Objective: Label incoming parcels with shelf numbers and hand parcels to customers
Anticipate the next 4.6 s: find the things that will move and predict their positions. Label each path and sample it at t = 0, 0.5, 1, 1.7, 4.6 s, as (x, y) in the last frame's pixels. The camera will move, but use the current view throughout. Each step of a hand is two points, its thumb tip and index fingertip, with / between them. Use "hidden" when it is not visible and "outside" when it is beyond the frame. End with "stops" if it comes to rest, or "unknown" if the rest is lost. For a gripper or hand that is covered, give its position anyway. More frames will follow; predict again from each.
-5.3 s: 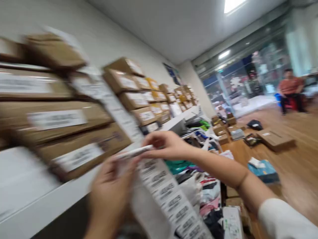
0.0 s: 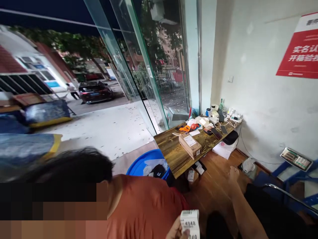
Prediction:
strip of numbered white labels: hidden (203, 152) (206, 138) hidden hidden
smartphone: (223, 129) (219, 121) (220, 119) (199, 122) (193, 119)

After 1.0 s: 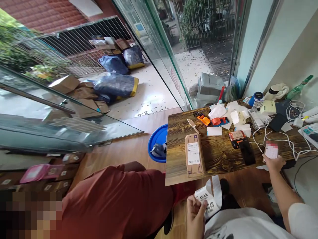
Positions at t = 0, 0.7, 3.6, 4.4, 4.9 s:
strip of numbered white labels: (209, 198) hidden hidden (185, 178) (189, 171)
smartphone: (271, 151) outside (163, 210) (184, 205) (217, 164)
small flat brown cardboard parcel: (194, 155) (194, 155) (194, 155) (194, 155) (192, 148)
left hand: (204, 201)/(198, 204) (168, 230)/(181, 212) unknown
right hand: (262, 154)/(277, 156) (180, 236)/(188, 199) (189, 170)/(181, 178) (205, 171)/(197, 171) (223, 152)/(221, 155)

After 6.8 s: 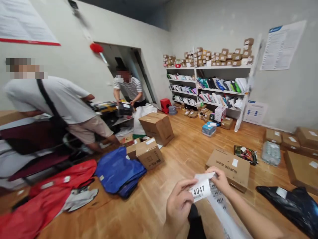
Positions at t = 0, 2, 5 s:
right hand: (209, 178)/(204, 176) (180, 69)/(180, 69) (178, 65)/(176, 63)

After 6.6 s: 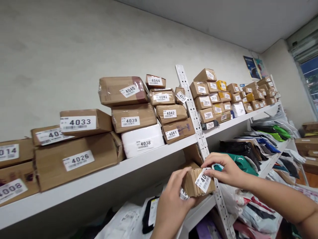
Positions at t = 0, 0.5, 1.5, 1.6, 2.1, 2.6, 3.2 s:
strip of numbered white labels: (184, 194) (187, 187) (211, 227) (214, 226) (218, 231) hidden hidden
small flat brown cardboard parcel: (199, 182) (201, 177) (216, 189) (219, 189) (217, 187) (219, 198) (217, 198)
left hand: (188, 195)/(191, 170) (190, 187)/(195, 167) (202, 198)/(184, 188) (203, 199)/(185, 187) (198, 203)/(202, 209) (219, 208)/(214, 188) (219, 211)/(212, 191)
right hand: (203, 174)/(200, 170) (208, 170)/(204, 165) (230, 177)/(230, 179) (231, 179)/(230, 180) (228, 176)/(228, 178) (222, 183)/(219, 183) (218, 185)/(218, 188)

